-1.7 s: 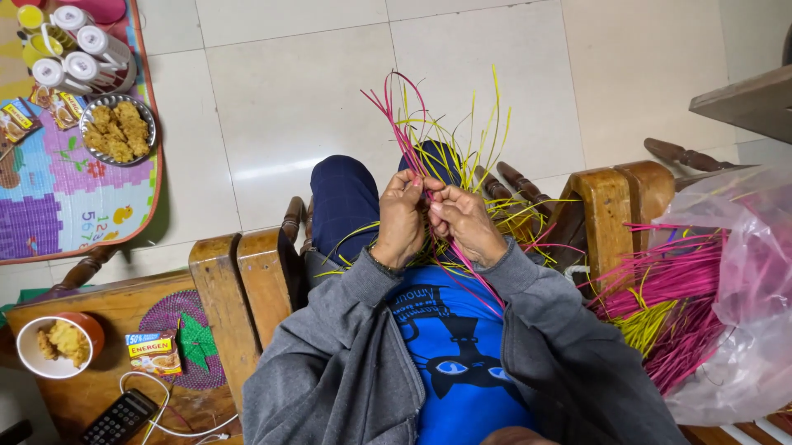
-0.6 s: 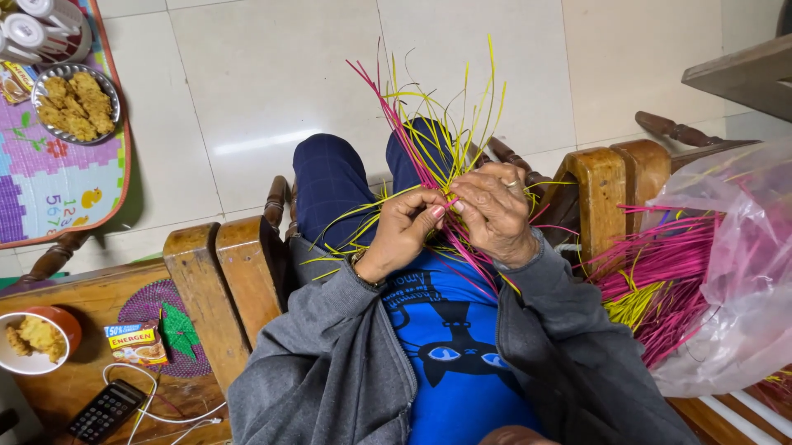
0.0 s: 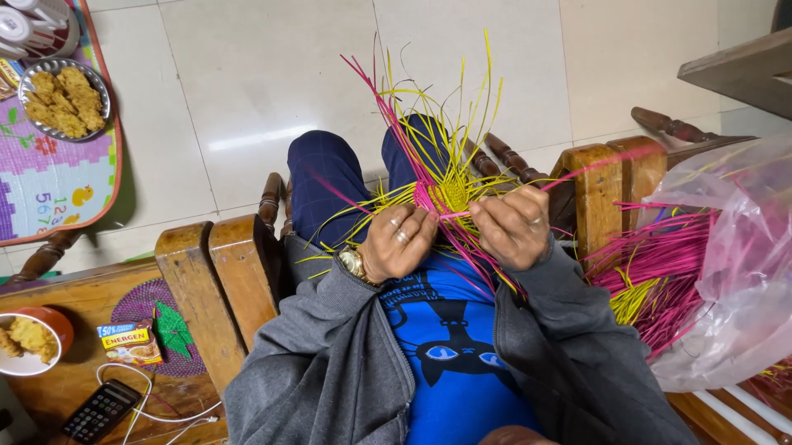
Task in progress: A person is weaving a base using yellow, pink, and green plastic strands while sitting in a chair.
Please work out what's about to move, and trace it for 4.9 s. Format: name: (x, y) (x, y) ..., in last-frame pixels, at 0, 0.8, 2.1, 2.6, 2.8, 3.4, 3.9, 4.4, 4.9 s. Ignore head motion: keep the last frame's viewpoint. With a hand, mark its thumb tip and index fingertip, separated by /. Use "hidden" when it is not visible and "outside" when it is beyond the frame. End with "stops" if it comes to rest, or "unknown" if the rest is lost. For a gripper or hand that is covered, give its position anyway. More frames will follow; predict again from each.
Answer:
yellow and pink woven base: (447, 195) (440, 197) (443, 189) (459, 184) (468, 171) (531, 182) (536, 195) (530, 193) (537, 203)
left hand: (438, 218)/(439, 218) (405, 180)/(405, 184) (412, 179)/(416, 181) (455, 173)/(457, 176) (472, 185)/(476, 186) (503, 195)/(492, 204) (524, 252)/(539, 253) (560, 313)/(554, 308) (557, 301)/(561, 299)
right hand: (474, 213)/(471, 212) (458, 175)/(456, 180) (439, 200)/(431, 201) (443, 180)/(441, 166) (437, 192)/(437, 179) (464, 211)/(470, 190) (505, 226)/(497, 255) (516, 232)/(492, 237) (664, 266)/(639, 257)

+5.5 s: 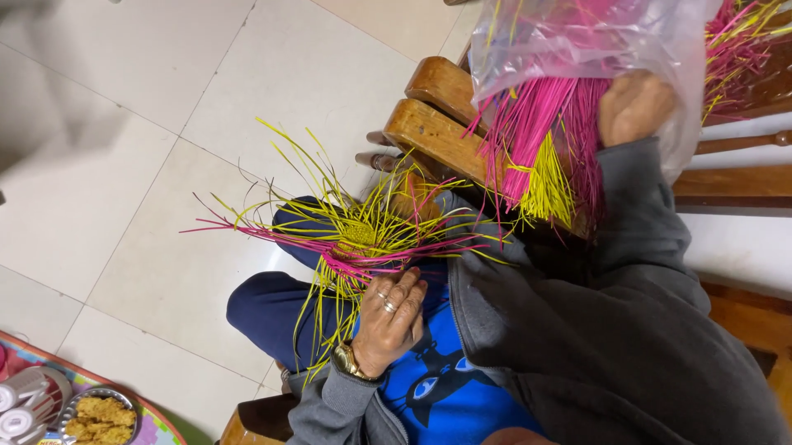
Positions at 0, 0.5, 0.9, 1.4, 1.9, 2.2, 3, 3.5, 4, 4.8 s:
yellow and pink woven base: (354, 242) (328, 251) (349, 242) (333, 253) (331, 257) (329, 259) (323, 265) (326, 261) (334, 254) (330, 265)
clear plastic bag: (600, 43) (510, 92) stops
left hand: (421, 295)/(424, 285) (289, 279)/(286, 272) (317, 254)/(320, 256) (322, 260)/(324, 260) (317, 262)/(312, 258) (323, 263)/(313, 259) (300, 269)/(300, 270) (279, 307)/(280, 309) (321, 249)/(322, 254) (262, 339)/(264, 341)
right hand: (634, 108)/(641, 113) (587, 102)/(624, 109) (347, 240)/(348, 225) (345, 295)/(329, 279) (320, 258)/(312, 259) (316, 259)/(312, 262) (315, 259)/(312, 261) (314, 255)/(315, 256) (325, 244)/(314, 251) (318, 254)/(319, 254)

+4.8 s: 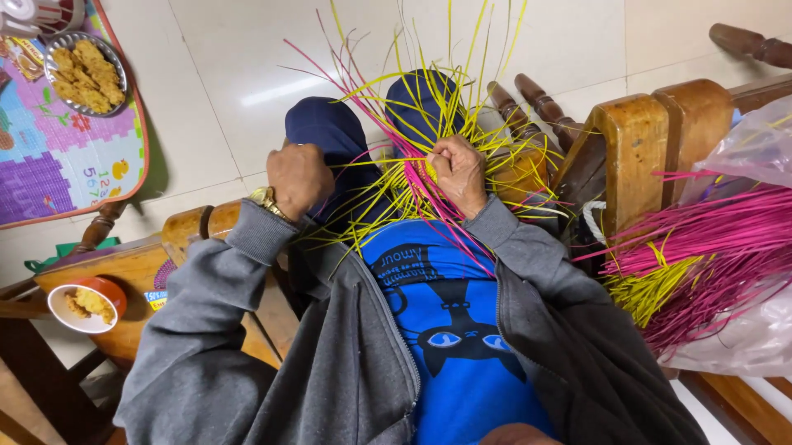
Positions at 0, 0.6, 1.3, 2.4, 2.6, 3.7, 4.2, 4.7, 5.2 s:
left hand: (318, 169)/(316, 170) (387, 194)/(387, 192) (405, 151)/(401, 143) (335, 98)/(346, 94) (224, 70)/(233, 67) (351, 211)/(355, 190) (365, 223)/(366, 227) (420, 180)/(413, 189) (415, 156)/(420, 157)
right hand: (434, 152)/(435, 153) (433, 156)/(432, 154) (427, 155)/(429, 154) (427, 160)/(430, 159) (427, 160)/(429, 161) (430, 161)/(431, 159) (430, 159)/(428, 158) (424, 173)/(419, 178) (416, 177)/(419, 180)

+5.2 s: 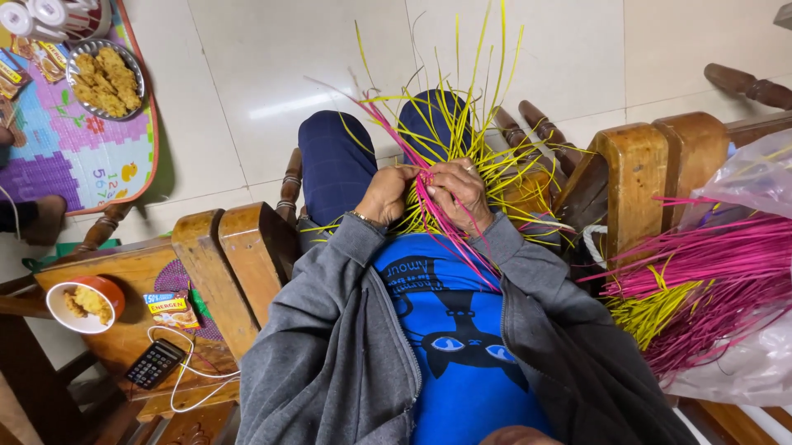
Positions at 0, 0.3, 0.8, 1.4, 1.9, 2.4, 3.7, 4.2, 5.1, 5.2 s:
yellow and pink woven base: (441, 183) (440, 182) (441, 182) (451, 188) (458, 165) (449, 170) stops
left hand: (425, 166)/(430, 168) (402, 178)/(400, 175) (422, 169)/(416, 178) (411, 183)/(412, 189) (421, 176)/(425, 180) (419, 177)/(423, 174) (421, 180)/(427, 179) (423, 183)/(429, 180) (423, 176)/(426, 170) (424, 176)/(427, 167)
right hand: (428, 183)/(431, 187) (425, 185)/(427, 189) (428, 183)/(430, 188) (466, 215)/(483, 192) (498, 163)/(484, 147) (423, 173)/(420, 170) (435, 199)/(432, 191) (439, 193)/(440, 194) (432, 180)/(429, 171) (437, 174)/(428, 169)

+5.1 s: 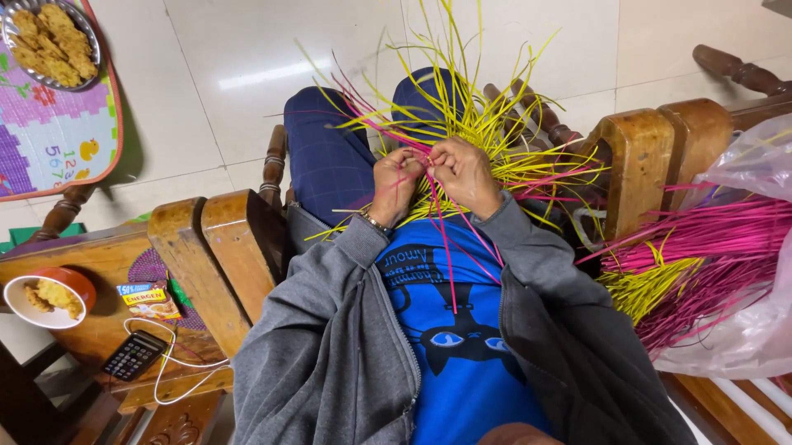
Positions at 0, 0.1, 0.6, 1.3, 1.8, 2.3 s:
left hand: (422, 162)/(425, 155) (423, 161)/(427, 152) (424, 159)/(427, 152) (429, 159)/(433, 155) (424, 166)/(429, 167) (439, 165)/(437, 172)
right hand: (433, 166)/(430, 157) (438, 160)/(429, 155) (427, 162)/(424, 161) (438, 170)/(439, 148) (439, 188)/(434, 185) (449, 180)/(450, 177)

